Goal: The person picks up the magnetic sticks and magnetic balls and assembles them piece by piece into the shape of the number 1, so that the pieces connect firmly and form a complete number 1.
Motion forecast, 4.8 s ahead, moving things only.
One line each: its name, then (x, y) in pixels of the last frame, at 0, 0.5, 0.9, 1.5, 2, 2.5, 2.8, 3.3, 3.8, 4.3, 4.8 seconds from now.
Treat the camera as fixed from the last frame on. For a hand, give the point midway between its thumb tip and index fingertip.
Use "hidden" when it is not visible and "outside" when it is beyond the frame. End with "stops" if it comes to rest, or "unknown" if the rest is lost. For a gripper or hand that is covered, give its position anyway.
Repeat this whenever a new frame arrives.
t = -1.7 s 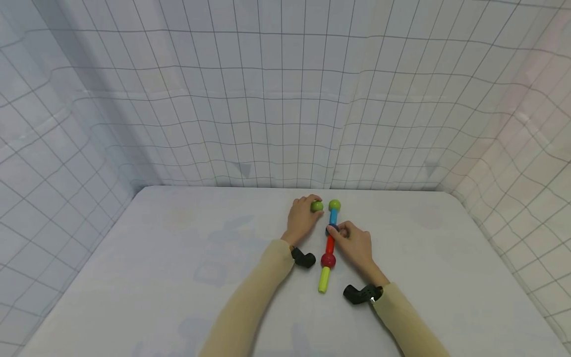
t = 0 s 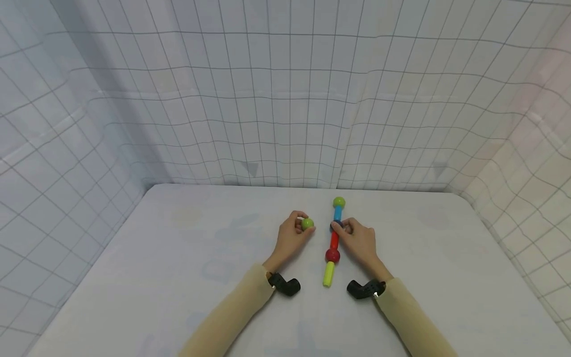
green magnetic ball: (307, 224) (306, 230) (306, 235) (307, 239) (306, 239) (306, 240) (305, 240) (305, 239) (309, 246) (312, 264) (316, 277)
left hand: (302, 222) (300, 229) (300, 234) (300, 238) (300, 238) (301, 238) (300, 239) (299, 238) (302, 245) (305, 264) (312, 276)
right hand: (327, 225) (327, 224) (327, 223) (329, 225) (331, 246) (322, 266) stops

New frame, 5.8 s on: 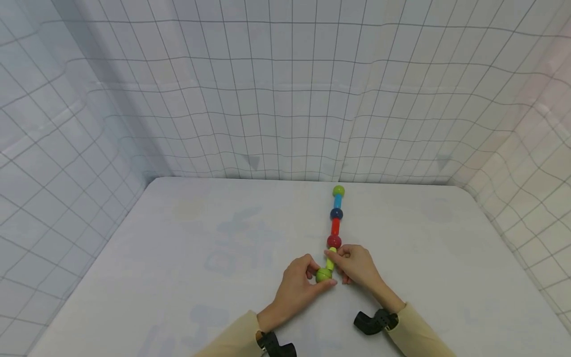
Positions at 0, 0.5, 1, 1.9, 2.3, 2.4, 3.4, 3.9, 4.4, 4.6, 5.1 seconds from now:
green magnetic ball: (324, 276) (325, 276) (326, 276) (327, 276) (330, 276) (330, 276) (335, 276) (335, 274) stops

